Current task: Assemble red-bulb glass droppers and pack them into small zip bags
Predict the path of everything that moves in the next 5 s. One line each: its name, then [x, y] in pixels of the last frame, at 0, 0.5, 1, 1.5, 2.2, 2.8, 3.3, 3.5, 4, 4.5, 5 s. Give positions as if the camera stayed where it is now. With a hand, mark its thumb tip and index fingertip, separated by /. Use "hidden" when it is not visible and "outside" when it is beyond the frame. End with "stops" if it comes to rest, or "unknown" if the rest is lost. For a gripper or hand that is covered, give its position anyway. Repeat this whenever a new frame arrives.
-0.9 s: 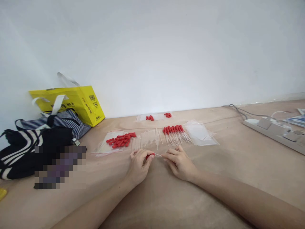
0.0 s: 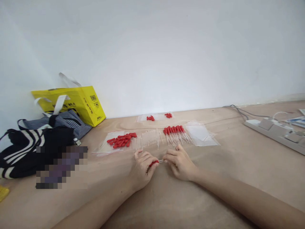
red rubber bulb: [154, 163] [151, 160] [160, 133] [162, 132] [159, 133] stops
clear glass dropper tube: [163, 161] [161, 158] [166, 139] hidden hidden [164, 141] stops
red rubber bulb: hidden hidden hidden hidden hidden [152, 155] [151, 153] [150, 154] [151, 159] [152, 163] [152, 154]
clear glass dropper tube: hidden hidden hidden hidden hidden [165, 151] [162, 153] [161, 155] [162, 158] [162, 161] [162, 155]
left hand: [157, 163]/[158, 165] [155, 160]/[155, 162] [125, 143]/[124, 137] [128, 138]/[129, 136] [131, 135]/[131, 135] [153, 158]/[152, 155] [153, 156]/[154, 152] [153, 156]/[155, 155] [154, 161]/[155, 161] [156, 163]/[156, 165] [152, 156]/[153, 151]
right hand: [168, 160]/[164, 164] [167, 160]/[161, 159] [169, 140]/[169, 144] [165, 137]/[165, 138] [164, 136]/[166, 135] [174, 153]/[169, 154] [169, 157]/[166, 159] [166, 159]/[164, 161] [170, 157]/[165, 159] [168, 160]/[166, 164] [168, 157]/[165, 156]

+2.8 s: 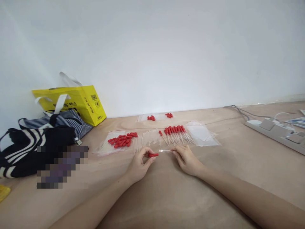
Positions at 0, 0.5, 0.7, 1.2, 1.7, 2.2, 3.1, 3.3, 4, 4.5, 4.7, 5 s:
red rubber bulb: [153, 155] [152, 153] [151, 153] [153, 159] [154, 163] [154, 154] [163, 132] stops
clear glass dropper tube: [166, 151] [163, 153] [162, 155] [163, 158] [163, 161] [163, 155] hidden hidden hidden [168, 140] stops
red rubber bulb: hidden hidden hidden hidden hidden hidden hidden hidden [133, 133] [153, 159] [156, 159] [152, 157]
clear glass dropper tube: hidden hidden hidden hidden hidden hidden hidden hidden [162, 139] [169, 151] stops
left hand: [154, 157]/[153, 155] [154, 156]/[155, 152] [154, 156]/[156, 155] [156, 161]/[156, 160] [157, 163]/[158, 165] [154, 155]/[154, 151] [133, 135]/[132, 135] [133, 135]/[132, 135] [135, 133]/[135, 133] [150, 158]/[155, 156] [161, 164]/[157, 163] [152, 159]/[154, 157]
right hand: [175, 153]/[170, 154] [170, 157]/[167, 159] [167, 159]/[165, 161] [171, 157]/[166, 159] [169, 160]/[167, 164] [169, 156]/[166, 156] [162, 139]/[164, 140] [160, 141]/[164, 143] [166, 142]/[167, 144] [176, 151]/[175, 153] [175, 151]/[173, 153] [175, 152]/[168, 152]

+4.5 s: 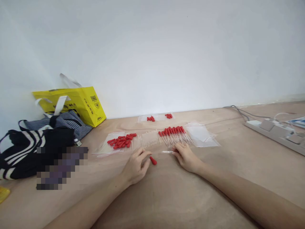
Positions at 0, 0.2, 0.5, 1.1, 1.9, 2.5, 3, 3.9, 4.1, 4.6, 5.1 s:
red rubber bulb: [153, 160] [155, 160] [151, 158] [150, 156] [153, 164] [154, 161] [163, 131] stops
clear glass dropper tube: [168, 152] [168, 152] [166, 152] [161, 156] [162, 161] [163, 159] [167, 137] hidden hidden hidden hidden
red rubber bulb: hidden hidden hidden hidden hidden hidden hidden hidden [127, 135] [143, 153] [156, 159]
clear glass dropper tube: hidden hidden hidden hidden hidden hidden hidden hidden [159, 136] [166, 151] [166, 153]
left hand: [150, 159]/[155, 157] [161, 165]/[157, 164] [152, 160]/[154, 158] [153, 157]/[156, 156] [158, 162]/[159, 164] [158, 161]/[158, 163] [148, 154]/[148, 144] [128, 136]/[129, 137] [128, 136]/[128, 137] [137, 152]/[143, 156] [156, 161]/[158, 160]
right hand: [175, 152]/[174, 154] [175, 152]/[172, 154] [174, 153]/[168, 153] [167, 160]/[162, 160] [169, 161]/[164, 162] [166, 160]/[162, 161] [168, 138]/[167, 136] [161, 139]/[163, 140] [162, 139]/[163, 140] [176, 151]/[176, 154] [171, 157]/[174, 155]

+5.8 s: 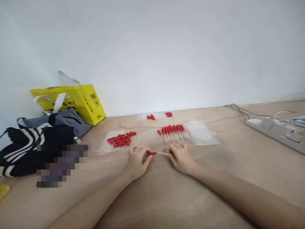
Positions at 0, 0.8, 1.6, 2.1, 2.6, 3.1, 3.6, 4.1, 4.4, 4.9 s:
red rubber bulb: [152, 153] [152, 155] [151, 156] [151, 159] [157, 130] [160, 131] stops
clear glass dropper tube: [163, 153] [161, 155] [162, 155] [162, 158] [164, 138] hidden hidden hidden hidden hidden
clear glass dropper tube: hidden hidden hidden hidden hidden hidden hidden [146, 145] [162, 152] [170, 151]
left hand: [151, 155]/[152, 155] [154, 155]/[156, 157] [154, 157]/[155, 159] [155, 160]/[156, 162] [136, 143]/[133, 134] [126, 141]/[125, 139] [127, 141]/[126, 140] [125, 140]/[123, 139] [127, 140]/[124, 135] [137, 143]/[135, 136]
right hand: [168, 153]/[169, 155] [167, 156]/[164, 158] [168, 157]/[165, 157] [167, 157]/[168, 162] [166, 136]/[167, 140] [164, 137]/[166, 138] [144, 146]/[149, 148] [150, 150]/[153, 154] [168, 157]/[171, 160] [176, 156]/[179, 160]

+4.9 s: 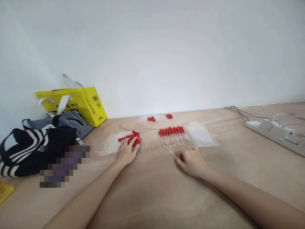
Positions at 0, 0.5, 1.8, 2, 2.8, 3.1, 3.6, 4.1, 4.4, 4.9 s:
red rubber bulb: hidden [142, 131] [147, 151] [148, 153] [149, 156] [150, 159] [148, 156] [173, 127] stops
clear glass dropper tube: [171, 153] [171, 152] [163, 152] [161, 152] [158, 156] [158, 158] [158, 156] [177, 134] [177, 135] hidden
left hand: [138, 144]/[136, 138] [140, 129]/[137, 133] [149, 154]/[147, 152] [149, 155]/[147, 154] [153, 156]/[155, 158] [155, 159]/[155, 160] [153, 156]/[152, 159] [136, 145]/[135, 140] [136, 146]/[136, 143] [139, 143]/[137, 143]
right hand: [177, 157]/[180, 162] [176, 157]/[179, 160] [168, 153]/[164, 154] [166, 154]/[162, 154] [166, 156]/[161, 159] [165, 158]/[159, 160] [165, 158]/[160, 157] [179, 135]/[177, 137] [176, 135]/[177, 133] [141, 154]/[146, 155]

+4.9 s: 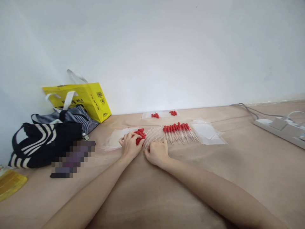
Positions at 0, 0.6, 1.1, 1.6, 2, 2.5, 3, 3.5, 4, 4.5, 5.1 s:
red rubber bulb: hidden [138, 137] [155, 149] [155, 149] [154, 150] [156, 154] [153, 150] [153, 151] [153, 146] [172, 128] hidden
clear glass dropper tube: [147, 147] [160, 149] [166, 151] [165, 149] [164, 151] [165, 153] [163, 150] [164, 151] [163, 149] [175, 134] hidden
left hand: [142, 139]/[141, 138] [141, 136]/[142, 137] [155, 150]/[158, 148] [157, 151]/[158, 151] [158, 151]/[158, 152] [160, 153]/[160, 155] [158, 150]/[158, 148] [158, 153]/[158, 153] [156, 149]/[155, 141] [140, 141]/[139, 138] [141, 142]/[141, 141]
right hand: [145, 150]/[150, 151] [168, 150]/[170, 150] [168, 151]/[172, 152] [169, 149]/[169, 151] [167, 152]/[168, 156] [167, 152]/[168, 156] [166, 151]/[166, 154] [169, 149]/[171, 156] [168, 150]/[167, 152] [175, 134]/[174, 132] [149, 145]/[151, 146]

